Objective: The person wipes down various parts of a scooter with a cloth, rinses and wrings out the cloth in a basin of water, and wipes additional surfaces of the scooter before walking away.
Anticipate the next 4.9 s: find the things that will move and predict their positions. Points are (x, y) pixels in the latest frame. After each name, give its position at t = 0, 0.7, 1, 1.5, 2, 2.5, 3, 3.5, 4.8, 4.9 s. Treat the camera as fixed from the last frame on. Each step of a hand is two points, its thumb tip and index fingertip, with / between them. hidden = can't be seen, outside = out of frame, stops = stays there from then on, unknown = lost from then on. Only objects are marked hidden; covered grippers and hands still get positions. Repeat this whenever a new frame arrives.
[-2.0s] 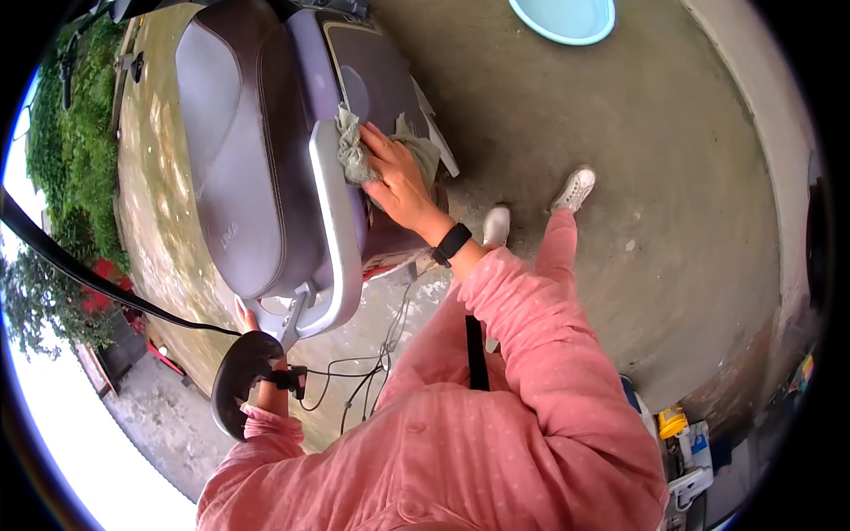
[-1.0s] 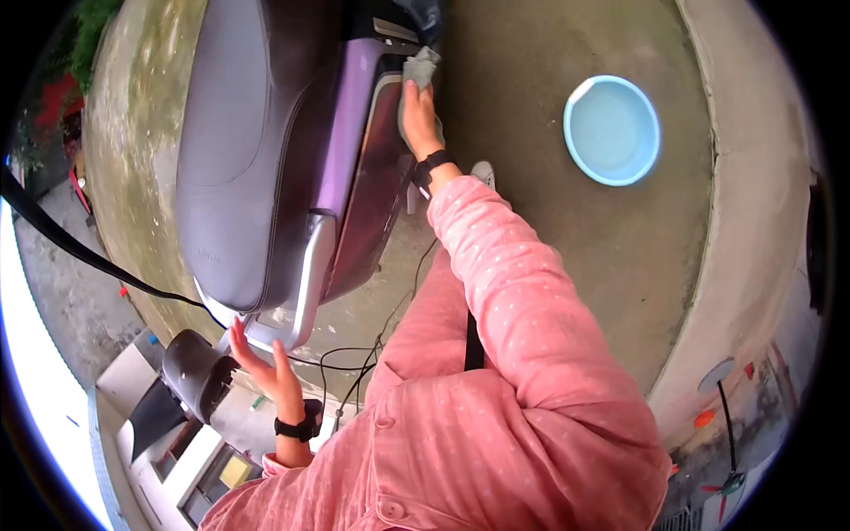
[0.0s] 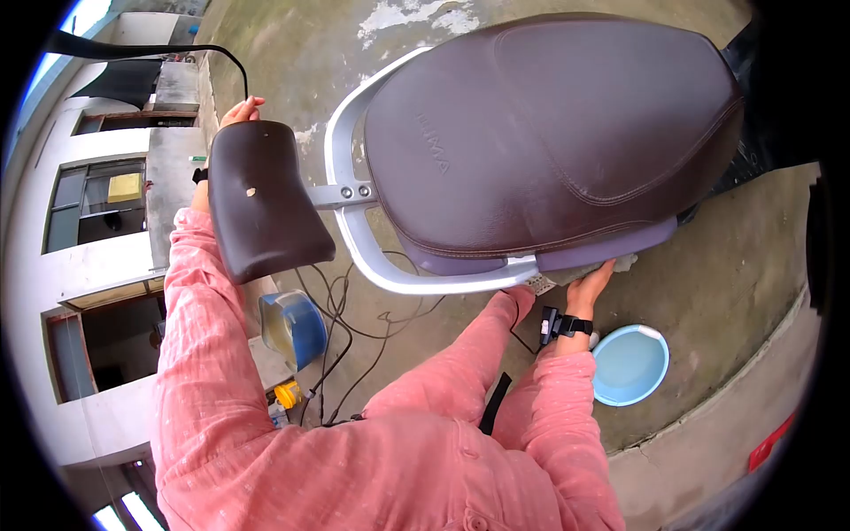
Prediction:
grey-green cloth: (591, 269) (524, 276) (499, 278) (604, 381) (622, 386) (617, 354) (618, 350) (618, 358) (624, 392) (625, 394)
left hand: (243, 109)/(254, 107) (305, 358)/(331, 361) (373, 348)/(393, 347) (547, 450)/(546, 441) (573, 372)/(571, 373) (610, 354)/(599, 344) (620, 347)/(613, 351) (617, 350)/(615, 352) (631, 377)/(628, 379) (630, 378)/(627, 378)
right hand: (614, 255)/(607, 245) (591, 250)/(585, 244) (532, 268)/(519, 262) (627, 384)/(620, 371) (615, 401)/(616, 396) (603, 379)/(619, 366) (610, 362)/(620, 356) (623, 363)/(622, 366) (622, 408)/(629, 398) (629, 406)/(633, 395)

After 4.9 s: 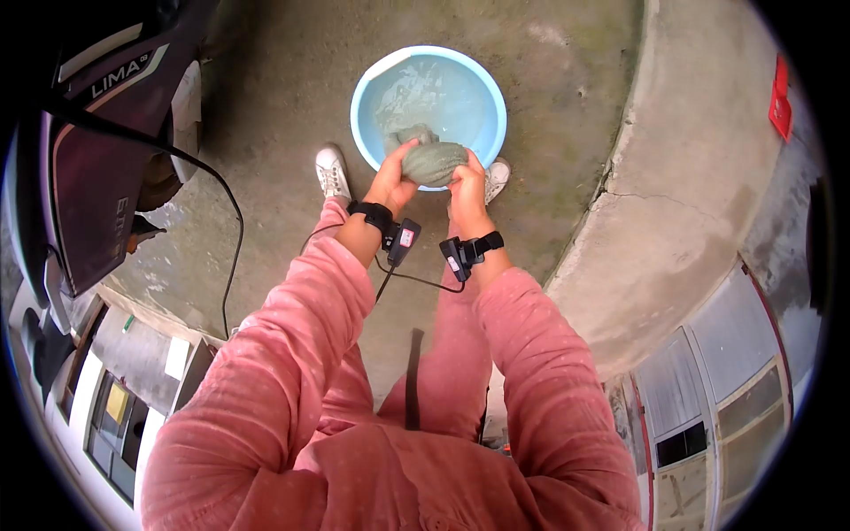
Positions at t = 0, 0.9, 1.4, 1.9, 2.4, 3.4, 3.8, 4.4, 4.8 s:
grey-green cloth: (432, 159) (414, 157) (426, 158) (416, 260) (417, 298) (418, 152) (517, 171) hidden hidden
left hand: (411, 134)/(422, 136) (438, 182)/(439, 141) (411, 179)/(411, 156) (391, 261)/(458, 260) (404, 277)/(449, 289) (428, 189)/(409, 174) (499, 211)/(453, 194) unknown
right hand: (455, 169)/(448, 149) (429, 129)/(434, 126) (446, 141)/(434, 144) (499, 209)/(422, 158) (433, 260)/(430, 243) (410, 153)/(422, 137) (511, 168)/(506, 137) unknown

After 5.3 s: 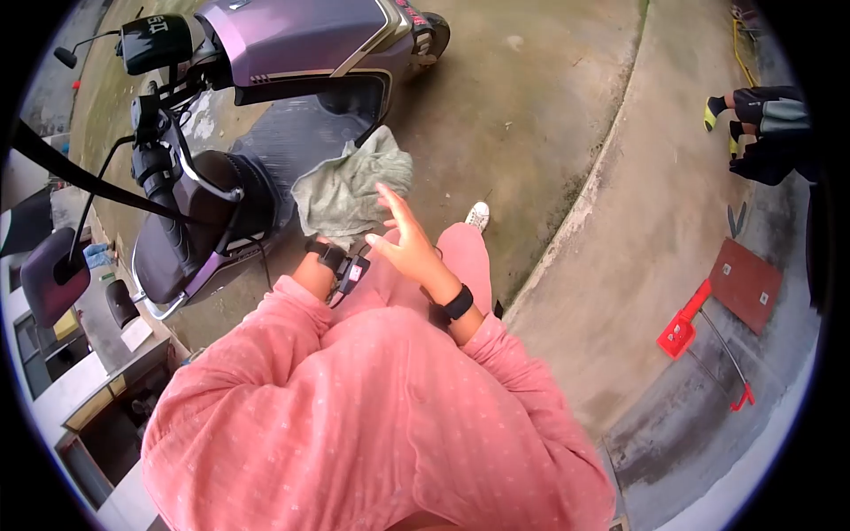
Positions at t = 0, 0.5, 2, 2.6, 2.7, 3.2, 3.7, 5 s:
grey-green cloth: (349, 189) (283, 140) (403, 79) (259, 11) (255, 9) (381, 18) outside (208, 52)
left hand: (371, 204)/(359, 181) (320, 118)/(305, 109) (305, 114)/(292, 97) (237, 87)/(232, 90) (242, 83)/(234, 88) (237, 73)/(231, 119) (240, 81)/(233, 122) outside
right hand: (372, 237)/(379, 187) (506, 213)/(510, 201) (392, 71)/(382, 61) (216, 28)/(209, 17) (221, 13)/(216, 6) (369, 36)/(371, 24) outside (196, 51)/(201, 63)

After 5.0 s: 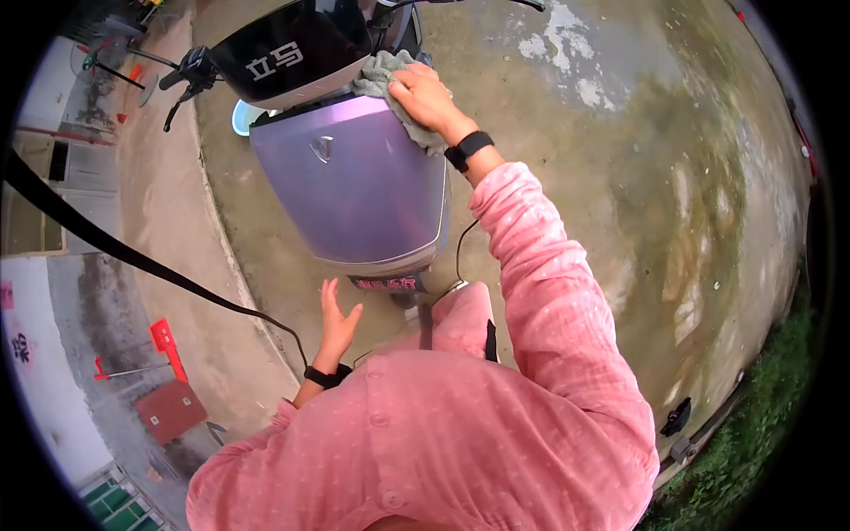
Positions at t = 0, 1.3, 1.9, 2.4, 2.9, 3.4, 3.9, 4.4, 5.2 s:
grey-green cloth: (396, 93) (415, 76) (405, 92) (414, 89) (394, 94) (411, 96) (419, 96) (408, 85) (388, 90)
left hand: (355, 308)/(333, 279) (390, 226)/(384, 218) (403, 104)/(392, 92) (405, 89)/(380, 84) (387, 94)/(358, 89) (383, 102)/(352, 101) (383, 81)/(355, 91) (412, 83)/(391, 88) (406, 147)/(394, 138)
right hand: (398, 80)/(397, 80) (421, 52)/(408, 58) (395, 62)/(389, 66) (392, 76)/(376, 81) (375, 80)/(380, 82) (389, 64)/(387, 67) (391, 58)/(387, 64) (389, 63)/(387, 67) (398, 87)/(376, 84)

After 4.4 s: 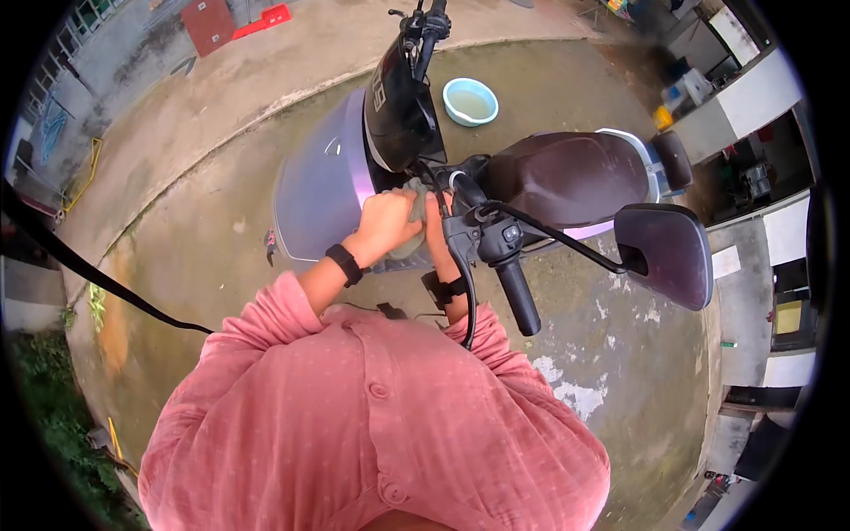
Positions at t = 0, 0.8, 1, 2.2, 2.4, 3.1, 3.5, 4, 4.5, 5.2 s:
grey-green cloth: (413, 219) (413, 203) (397, 193) (418, 327) (440, 359) (549, 302) (633, 211) (523, 216) (475, 187) (499, 187)
left hand: (415, 222)/(410, 204) (347, 220)/(353, 208) (346, 221)/(351, 206) (354, 332)/(358, 323) (380, 368)/(381, 359) (547, 321)/(545, 308) (512, 292)/(509, 280) (491, 276)/(485, 267) (463, 307)/(456, 303) (478, 261)/(469, 256)
right hand: (432, 198)/(432, 198) (415, 212)/(420, 192) (403, 213)/(405, 191) (442, 307)/(435, 301) (466, 341)/(444, 335) (557, 297)/(538, 292) (641, 215)/(639, 210) (523, 236)/(519, 216) (482, 177)/(473, 177) (515, 198)/(506, 196)

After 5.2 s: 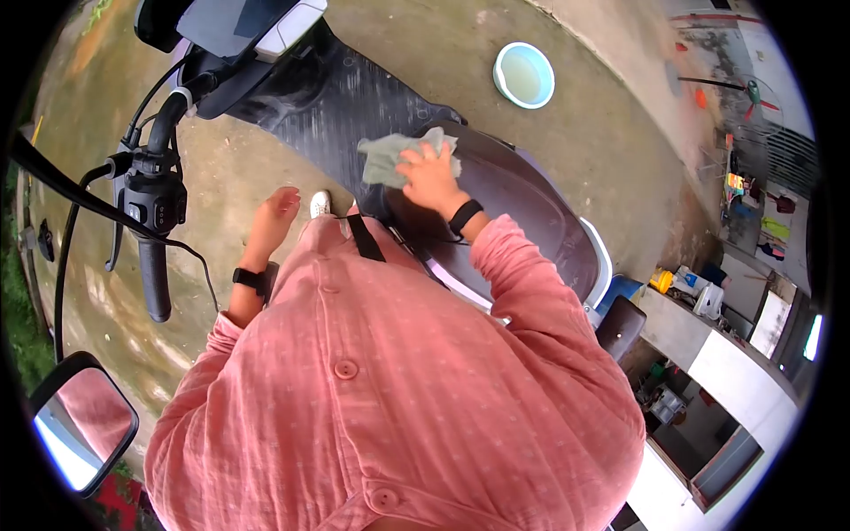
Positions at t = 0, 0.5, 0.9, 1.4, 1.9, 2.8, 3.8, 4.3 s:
grey-green cloth: (405, 157) (426, 108) (570, 207) (496, 154) (447, 249) (479, 233) (614, 308) (597, 353)
left hand: (295, 204)/(296, 191) (285, 214)/(284, 202) (301, 207)/(302, 195) (315, 214)/(315, 200) (311, 234)/(313, 221) (344, 292)/(349, 281) (623, 304)/(624, 304) (576, 367)/(590, 357)
right hand: (408, 184)/(402, 172) (432, 128)/(434, 113) (561, 229)/(581, 223) (485, 158)/(495, 131) (452, 278)/(440, 268) (467, 264)/(465, 253) (566, 382)/(574, 376) (572, 357)/(594, 342)

